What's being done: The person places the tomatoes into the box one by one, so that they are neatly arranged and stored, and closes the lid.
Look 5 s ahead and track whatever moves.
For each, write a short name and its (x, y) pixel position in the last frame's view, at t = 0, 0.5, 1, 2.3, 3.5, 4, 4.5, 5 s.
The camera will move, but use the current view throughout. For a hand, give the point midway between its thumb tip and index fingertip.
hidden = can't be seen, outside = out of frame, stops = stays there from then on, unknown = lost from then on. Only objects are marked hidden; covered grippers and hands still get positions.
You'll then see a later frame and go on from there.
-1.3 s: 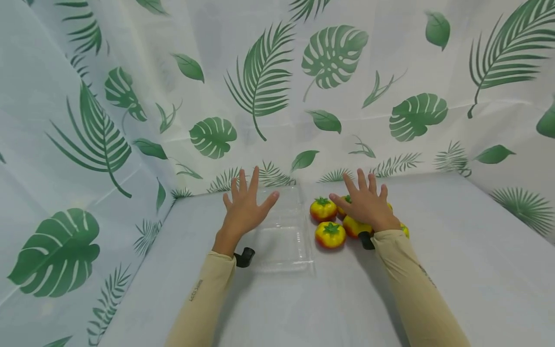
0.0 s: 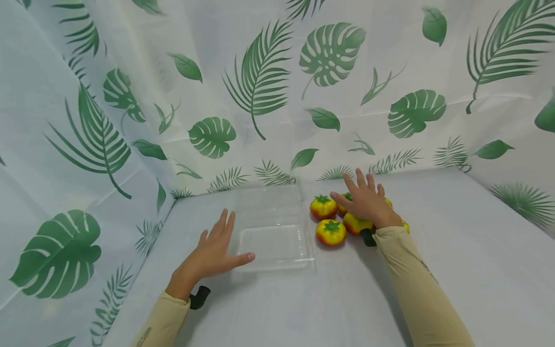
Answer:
yellow-red tomato: hidden hidden (377, 209) (377, 209) (377, 209) (377, 206) (380, 197) (376, 188)

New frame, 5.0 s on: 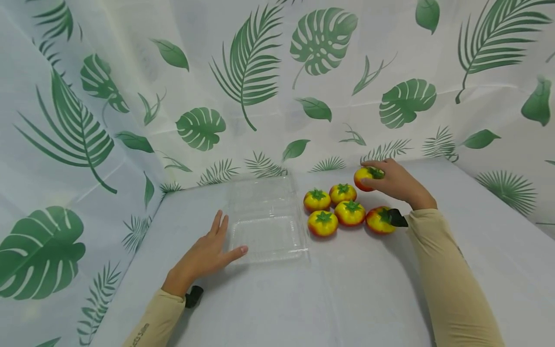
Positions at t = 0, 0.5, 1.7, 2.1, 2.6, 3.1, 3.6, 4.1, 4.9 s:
yellow-red tomato: (368, 178) (359, 175) (327, 175) (320, 180) (316, 179) (307, 180) (294, 181) (276, 188) (247, 195)
right hand: (369, 174) (360, 170) (332, 169) (324, 172) (318, 178) (310, 177) (301, 180) (283, 187) (254, 196)

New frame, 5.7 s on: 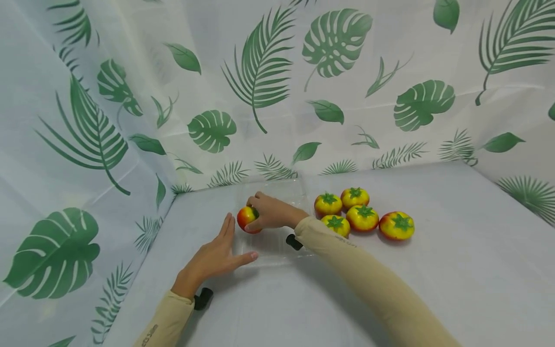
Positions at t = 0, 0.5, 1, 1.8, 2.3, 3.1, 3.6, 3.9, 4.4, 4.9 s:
right hand: (256, 219) (254, 221) (255, 221) (256, 221) (259, 213) (293, 198) (328, 195) (346, 198) (371, 205) (383, 215)

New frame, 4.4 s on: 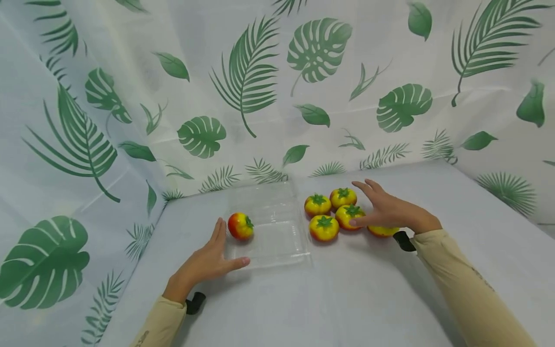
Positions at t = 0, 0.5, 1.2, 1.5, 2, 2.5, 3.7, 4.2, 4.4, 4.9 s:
yellow-red tomato: (383, 227) (383, 227) (384, 217) (384, 210) (383, 199) (383, 192) (363, 187) (340, 186) (326, 186) (292, 190)
right hand: (359, 203) (370, 213) (379, 215) (378, 208) (376, 194) (376, 188) (360, 185) (337, 185) (325, 185) (293, 188)

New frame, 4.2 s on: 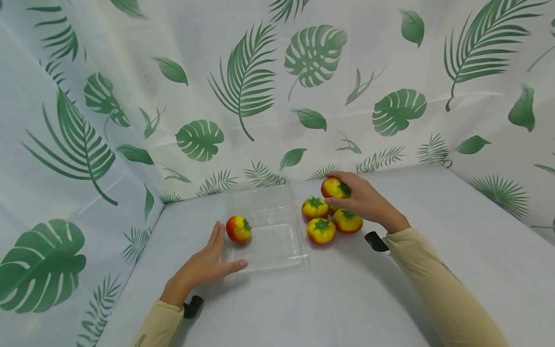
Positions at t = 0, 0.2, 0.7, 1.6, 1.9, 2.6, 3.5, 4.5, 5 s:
yellow-red tomato: (336, 189) (322, 189) (290, 193) (255, 218) (250, 224) (239, 243) (237, 249) stops
right hand: (334, 188) (322, 188) (290, 191) (257, 217) (253, 223) (242, 243) (244, 246) stops

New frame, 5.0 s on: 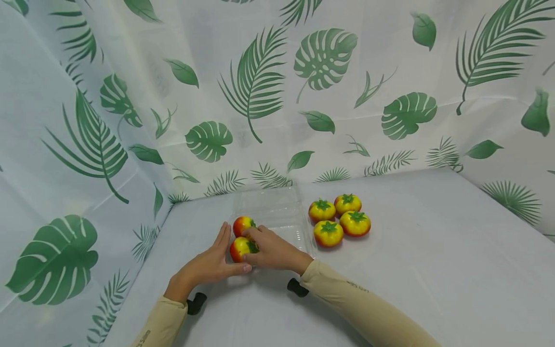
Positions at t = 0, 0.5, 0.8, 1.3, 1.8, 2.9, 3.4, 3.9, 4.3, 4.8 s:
right hand: (251, 247) (252, 246) (257, 241) (264, 231) (273, 219) (327, 185) (349, 182) (352, 190) (353, 197) (357, 198)

